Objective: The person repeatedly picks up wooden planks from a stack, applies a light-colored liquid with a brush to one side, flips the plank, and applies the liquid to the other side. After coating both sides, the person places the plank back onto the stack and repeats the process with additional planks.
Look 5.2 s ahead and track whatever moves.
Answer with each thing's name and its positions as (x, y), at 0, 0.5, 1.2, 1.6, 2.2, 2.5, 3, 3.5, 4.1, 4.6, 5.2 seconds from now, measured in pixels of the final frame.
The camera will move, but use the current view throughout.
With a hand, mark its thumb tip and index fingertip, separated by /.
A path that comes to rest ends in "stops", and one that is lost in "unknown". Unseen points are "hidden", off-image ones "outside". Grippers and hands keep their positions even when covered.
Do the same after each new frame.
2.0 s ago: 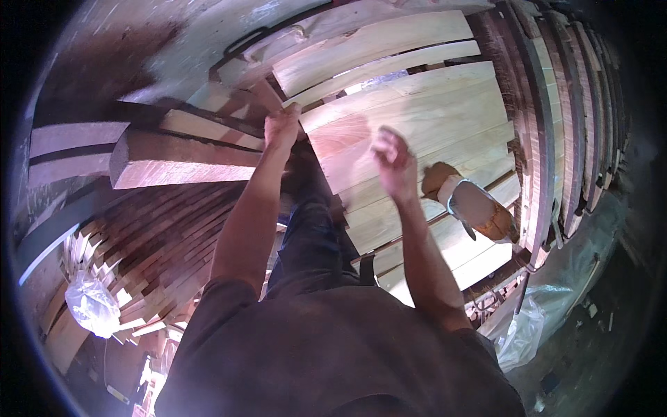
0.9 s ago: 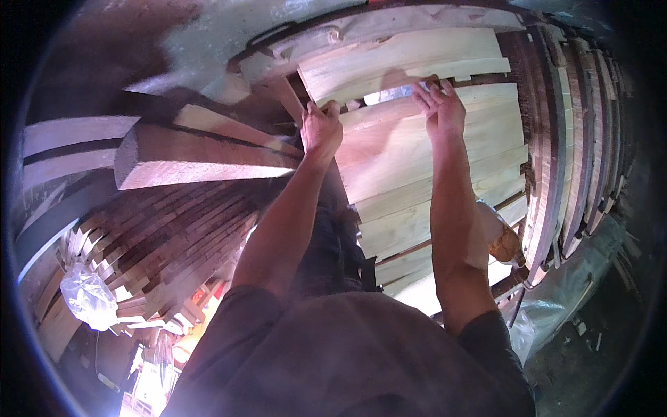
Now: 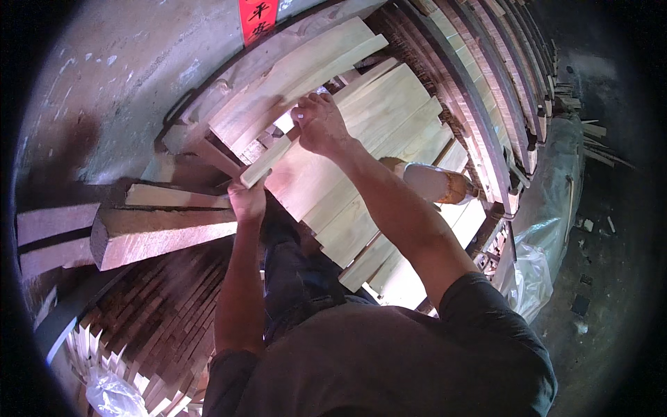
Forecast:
narrow pale wooden strip: (318, 111) (330, 230) (324, 262) (310, 266) (297, 260) (322, 275) (318, 294) (328, 348) (317, 353) (317, 336) (297, 290)
small glue brush: (434, 205) (434, 205) (434, 205) (430, 208) (419, 198) (430, 202) (420, 208) (348, 352) (331, 354) (350, 265) (436, 194)
left hand: (266, 175)/(257, 163) (286, 317)/(251, 296) (273, 350)/(267, 344) (253, 354)/(240, 349) (248, 352)/(234, 349) (272, 361)/(257, 354) (273, 355)/(259, 347) (279, 364)/(265, 359) (278, 359)/(265, 357) (269, 360)/(255, 356) (241, 365)/(225, 361)
right hand: (301, 126)/(296, 124) (293, 258)/(293, 248) (430, 234)/(440, 219) (415, 204)/(418, 196) (409, 191)/(406, 191) (424, 197)/(423, 196) (419, 215)/(416, 216) (365, 303)/(366, 305) (332, 314)/(332, 305) (363, 231)/(364, 226) (432, 183)/(435, 183)

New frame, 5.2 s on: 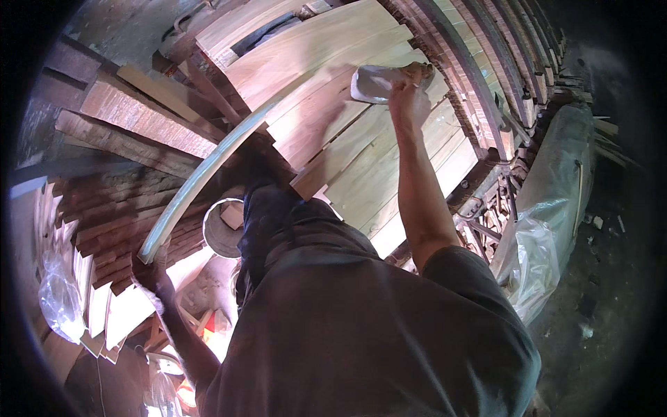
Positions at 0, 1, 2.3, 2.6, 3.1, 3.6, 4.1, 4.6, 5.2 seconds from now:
narrow pale wooden strip: (224, 149) (221, 156) (220, 160) (214, 160) (216, 162) (206, 164) (192, 172) (188, 180) (197, 169)
small glue brush: (394, 84) (367, 98) (244, 146) (288, 95) (291, 97) (235, 140) (140, 252) (151, 258) (161, 244)
right hand: (393, 81)/(399, 86) (383, 106)/(381, 111) (255, 153)/(254, 145) (304, 91)/(305, 89) (298, 100)/(299, 98) (250, 135)/(251, 130) (157, 249)/(144, 240) (174, 261)/(154, 256) (184, 240)/(168, 234)

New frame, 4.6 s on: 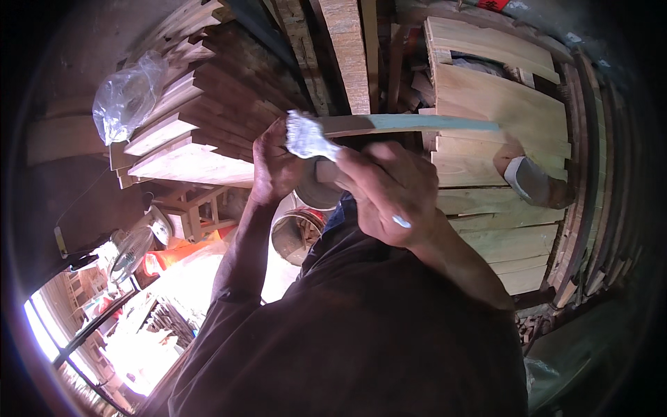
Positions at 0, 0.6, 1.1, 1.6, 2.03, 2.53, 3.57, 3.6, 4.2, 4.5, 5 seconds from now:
narrow pale wooden strip: (394, 123) (413, 126) (408, 124) (415, 119) (418, 114) (455, 82) (496, 74) (494, 74) (495, 70) stops
small glue brush: (328, 149) (349, 149) (466, 143) (458, 138) (495, 139) (545, 186) (528, 203) stops
left hand: (308, 140)/(312, 126) (309, 140)/(303, 122) (301, 136)/(292, 122) (295, 131)/(283, 116) (286, 126)/(278, 115) (331, 76)/(338, 72) (429, 68)/(416, 79) (427, 69)/(415, 79) (442, 67)/(426, 69) (447, 64)/(428, 62) (446, 64)/(425, 60)
right hand: (346, 172)/(346, 152) (370, 164)/(370, 148) (481, 162)/(482, 155) (455, 152)/(455, 143) (503, 147)/(501, 144) (542, 192)/(547, 192) (519, 156)/(523, 152) (517, 144)/(520, 142) (508, 78)/(512, 82) (515, 79)/(513, 79) (519, 80)/(513, 79)

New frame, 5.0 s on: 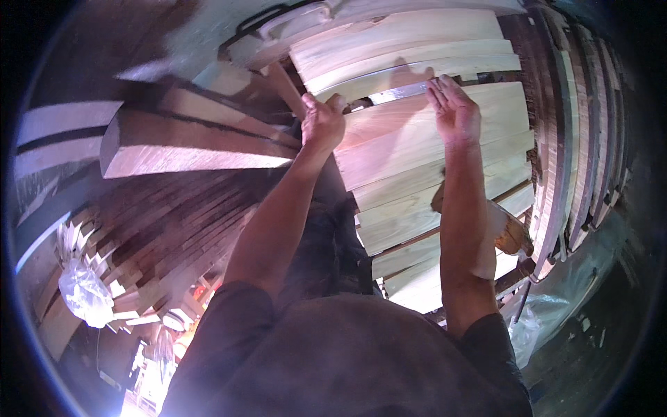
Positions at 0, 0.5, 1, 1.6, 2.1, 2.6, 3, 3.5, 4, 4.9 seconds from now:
narrow pale wooden strip: (412, 73) (424, 64) (415, 74) stops
wide pale wooden plank: (427, 120) (427, 120) (433, 117) (442, 151) (451, 171) (452, 172) (455, 161) (450, 170) (423, 240) (379, 310)
left hand: (339, 98)/(311, 99) (325, 92)/(303, 93) (344, 140)/(321, 120) (361, 194)/(360, 165) (363, 147)/(371, 117) (386, 128)/(386, 98) (374, 122)/(378, 101) (334, 195)/(361, 174) (317, 266)/(316, 251) (291, 322)/(292, 318)
right hand: (451, 82)/(442, 77) (430, 80)/(429, 71) (403, 109)/(397, 95) (439, 144)/(437, 135) (444, 175)/(439, 169) (439, 178)/(438, 177) (437, 173)/(435, 164) (439, 169)/(437, 171) (421, 249)/(415, 248) (477, 226)/(480, 220)

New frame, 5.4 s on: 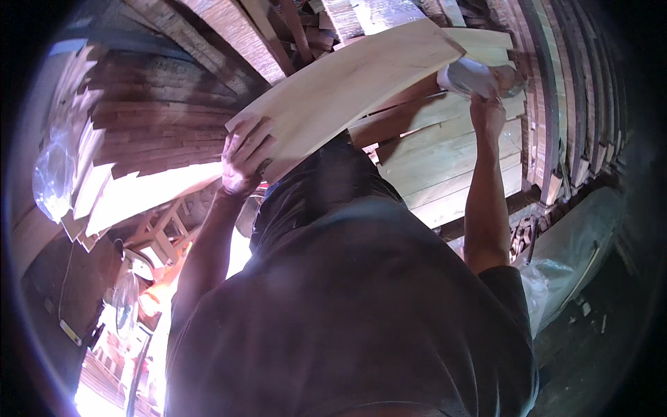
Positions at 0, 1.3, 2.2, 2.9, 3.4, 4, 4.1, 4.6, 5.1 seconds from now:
wide pale wooden plank: (344, 89) (337, 73) (333, 78) (340, 69) (340, 63) (318, 81) (313, 83) (329, 75) (346, 61)
small glue brush: (474, 92) (464, 88) (469, 90) (467, 84) (464, 93) (251, 105) (241, 103) (395, 53) (472, 81)
left hand: (270, 156)/(270, 140) (235, 136)/(220, 116) (261, 133)/(263, 123) (252, 128)/(249, 113) (246, 130)/(240, 115) (255, 118)/(251, 105) (255, 122)/(251, 106) (249, 124)/(246, 109) (220, 137)/(212, 126)
right hand: (474, 92)/(484, 85) (377, 77)/(372, 68) (472, 100)/(472, 88) (463, 84)/(466, 87) (466, 113)/(462, 109) (299, 91)/(295, 84) (290, 90)/(290, 90) (428, 57)/(428, 56) (471, 84)/(473, 88)

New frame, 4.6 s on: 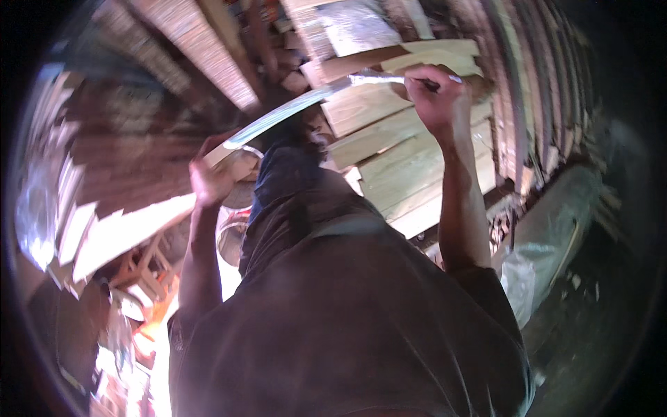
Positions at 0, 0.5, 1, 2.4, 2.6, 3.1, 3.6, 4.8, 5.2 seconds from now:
wide pale wooden plank: (313, 99) (325, 82) (322, 90) (317, 90) (315, 93) (307, 98) (300, 103) (325, 88) (321, 90)
small glue brush: (384, 78) (445, 94) (441, 102) (442, 54) (395, 68) (201, 172) (197, 175) (453, 52) (436, 55)
left hand: (236, 152)/(232, 137) (205, 167)/(195, 155) (210, 170)/(204, 164) (194, 164)/(191, 154) (193, 166)/(194, 156) (221, 165)/(216, 154) (227, 163)/(219, 146) (218, 167)/(209, 158) (214, 172)/(204, 160)
right hand: (412, 79)/(411, 78) (444, 96)/(446, 99) (449, 110)/(445, 110) (456, 59)/(459, 59) (407, 77)/(408, 72) (228, 177)/(220, 169) (240, 164)/(226, 168) (465, 60)/(462, 56) (447, 62)/(445, 58)

